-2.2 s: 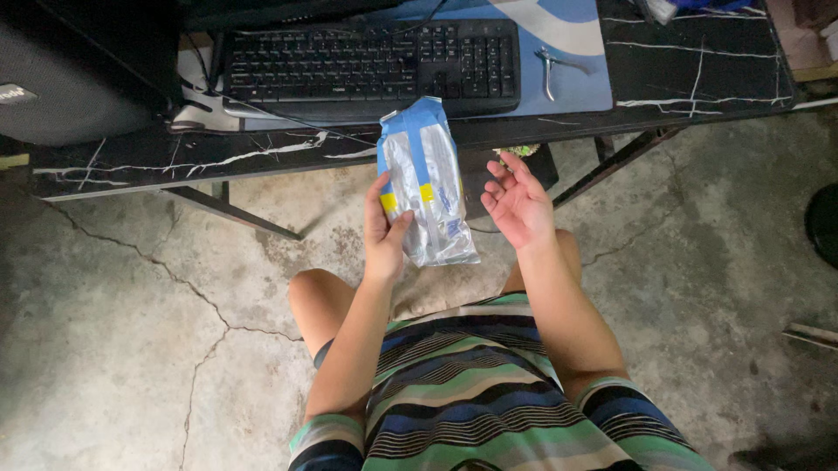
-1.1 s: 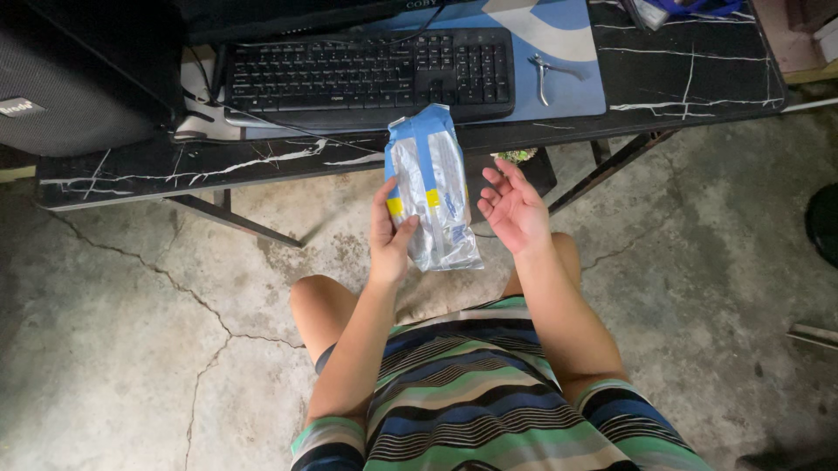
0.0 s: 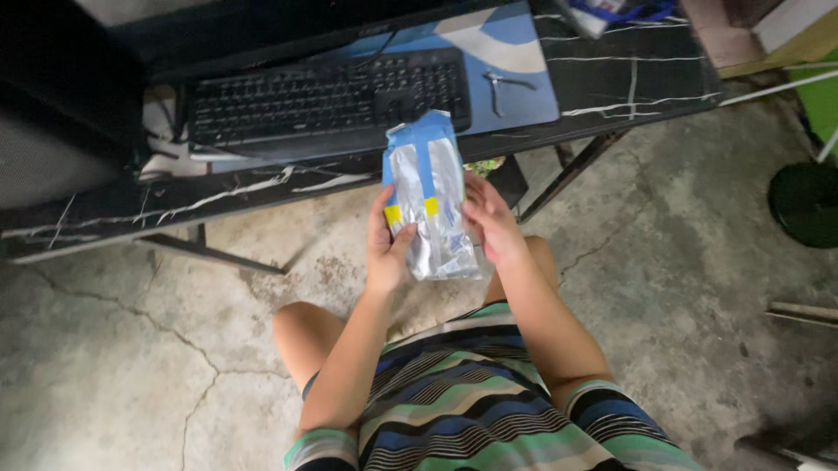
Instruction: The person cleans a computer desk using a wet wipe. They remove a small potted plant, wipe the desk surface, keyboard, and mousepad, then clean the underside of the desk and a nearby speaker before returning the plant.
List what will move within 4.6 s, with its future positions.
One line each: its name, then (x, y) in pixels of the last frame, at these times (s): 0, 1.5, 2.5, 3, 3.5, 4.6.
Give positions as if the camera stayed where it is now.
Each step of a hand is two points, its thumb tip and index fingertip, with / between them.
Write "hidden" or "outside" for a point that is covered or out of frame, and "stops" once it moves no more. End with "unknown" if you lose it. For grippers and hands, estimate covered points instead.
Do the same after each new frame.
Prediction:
blue and silver wet wipes pack: (429, 196) (657, 71) stops
ID badge with blue lanyard: (613, 13) (613, 13) (586, 1) outside outside (829, 382)
left hand: (415, 228)/(393, 188) (397, 138)/(363, 98) (395, 145)/(362, 103) (393, 140)/(360, 99) (395, 140)/(362, 97) (495, 244)/(507, 216)
right hand: (466, 204)/(462, 174) (479, 102)/(489, 67) (577, 35)/(618, 2) (588, 5)/outside outside (834, 394)/outside

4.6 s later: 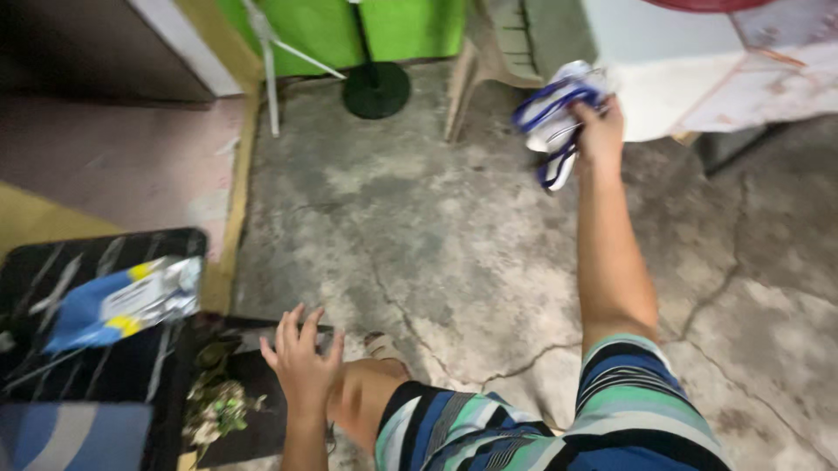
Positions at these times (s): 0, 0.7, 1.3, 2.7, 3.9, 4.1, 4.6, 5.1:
ID badge with blue lanyard: (557, 115) (675, 70) hidden hidden hidden hidden hidden (750, 41)
small green bottle with pale cap: hidden hidden hidden hidden (253, 292) (253, 296) (245, 309) (296, 288)
small white piece: hidden hidden hidden hidden (176, 233) (204, 226) (177, 216) (298, 269)
left hand: (341, 334)/(320, 313) (366, 300)/(349, 282) (354, 287)/(329, 269) (279, 291)/(232, 286) (273, 293)/(238, 283) (267, 296)/(237, 288) (250, 304)/(245, 302) (299, 302)/(292, 283)
right hand: (577, 106)/(588, 90) (721, 31)/(738, 22) (484, 113)/(486, 97) (170, 238)/(157, 231) (201, 261)/(191, 253) (205, 220)/(202, 208) (182, 215)/(181, 211) (317, 296)/(301, 271)

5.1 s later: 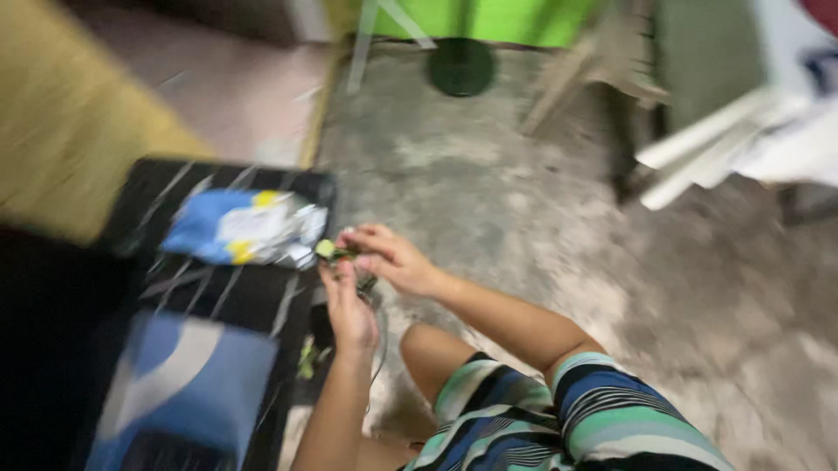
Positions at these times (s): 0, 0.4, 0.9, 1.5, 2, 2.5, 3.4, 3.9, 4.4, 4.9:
small green bottle with pale cap: (340, 254) (539, 195) (837, 67) hidden hidden hidden hidden hidden hidden hidden
left hand: (343, 268)/(334, 247) (544, 206)/(536, 187) (627, 150)/(599, 138) (481, 207)/(475, 206) (493, 197)/(490, 193) (482, 209)/(470, 195) outside outside outside outside
right hand: (362, 265)/(348, 237) (548, 223)/(547, 185) (820, 79)/outside outside (803, 33)/(809, 27) (735, 28)/(749, 12) (343, 318)/(327, 310) outside outside outside

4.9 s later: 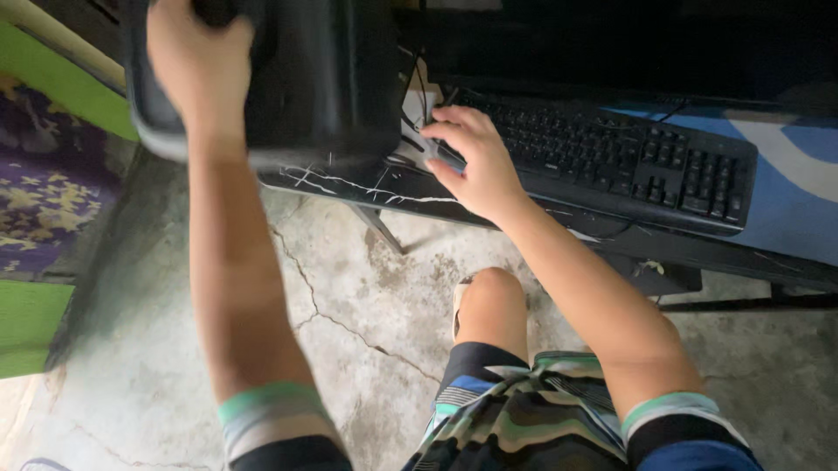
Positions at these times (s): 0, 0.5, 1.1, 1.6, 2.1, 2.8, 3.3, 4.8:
black portable speaker: (268, 79) (173, 326) (347, 364) (395, 350) (374, 339) (399, 367) stops
left hand: (233, 29)/outside (126, 381)/(55, 358) (343, 366)/(315, 345) (388, 343)/(375, 321) (347, 301)/(346, 303) (412, 170)/(418, 167) (631, 321)/(629, 315) (708, 338)/(727, 323)
right hand: (430, 165)/(427, 139) (406, 210)/(395, 186) (380, 278)/(347, 256) (369, 291)/(335, 270) (345, 290)/(320, 269) (533, 283)/(536, 272) (629, 322)/(639, 317) outside

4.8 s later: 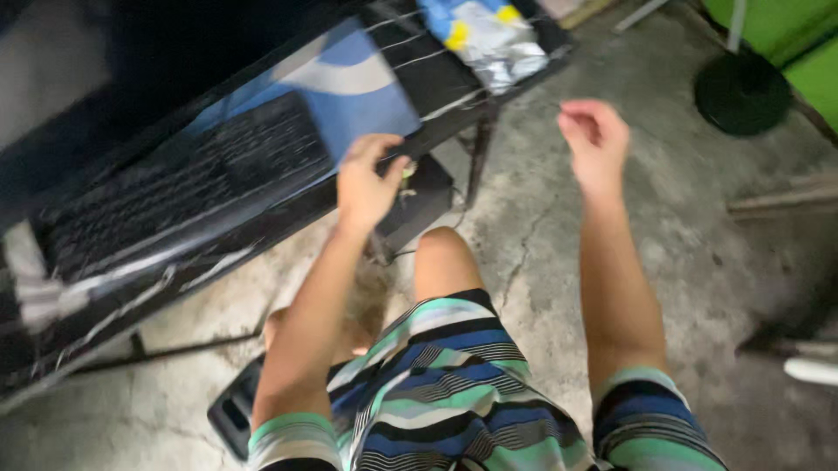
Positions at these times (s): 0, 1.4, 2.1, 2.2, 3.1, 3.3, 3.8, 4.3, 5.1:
blue and silver wet wipes pack: (484, 35) (417, 189) (403, 220) (398, 225) (402, 233) (409, 224) (406, 198) (406, 199) (415, 211)
left hand: (404, 163)/(397, 143) (402, 216)/(397, 180) (425, 243)/(416, 196) (420, 243)/(417, 196) (413, 219)/(423, 210) (403, 211)/(415, 206) (404, 208)/(408, 200) (396, 205)/(391, 192) (411, 212)/(399, 199)
right hand: (562, 120)/(569, 109) (464, 184)/(458, 168) (441, 244)/(405, 210) (435, 242)/(402, 209) (416, 193)/(420, 184) (430, 217)/(426, 211) (420, 213)/(423, 211) (425, 209)/(424, 202) (435, 208)/(433, 197)

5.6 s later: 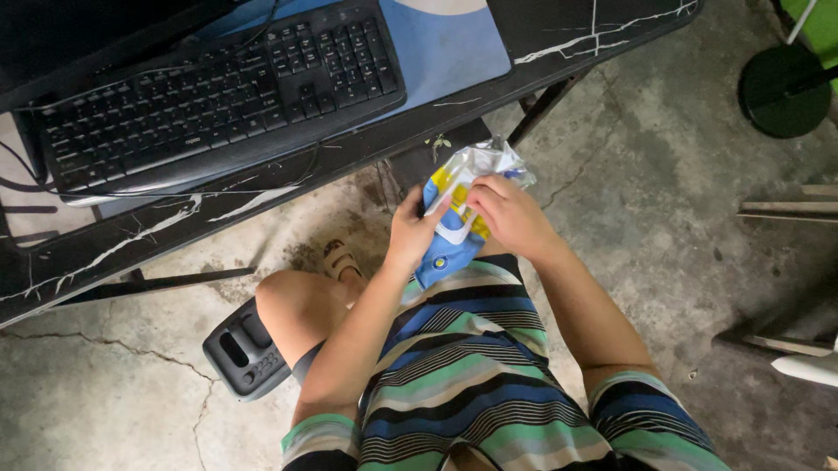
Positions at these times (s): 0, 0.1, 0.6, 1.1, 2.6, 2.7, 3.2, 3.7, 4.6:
blue and silver wet wipes pack: (465, 212) (466, 211) (467, 216) (472, 234) (622, 312) stops
white wet wipe: hidden hidden (477, 210) (522, 212) (593, 240) (575, 236) (460, 199) (496, 122) (506, 80)
left hand: (446, 200)/(441, 190) (451, 203)/(439, 195) (460, 212)/(446, 190) (466, 227)/(452, 207) (563, 265)/(571, 214) (543, 249)/(546, 220) (479, 234)/(486, 198) (295, 179)/(281, 161) (364, 179)/(345, 149)
right hand: (470, 207)/(471, 199) (473, 206)/(475, 199) (488, 204)/(487, 196) (560, 190)/(563, 191) (624, 230)/(626, 226) (619, 218)/(620, 213) (499, 200)/(469, 184) (496, 133)/(486, 127) (470, 112)/(500, 72)

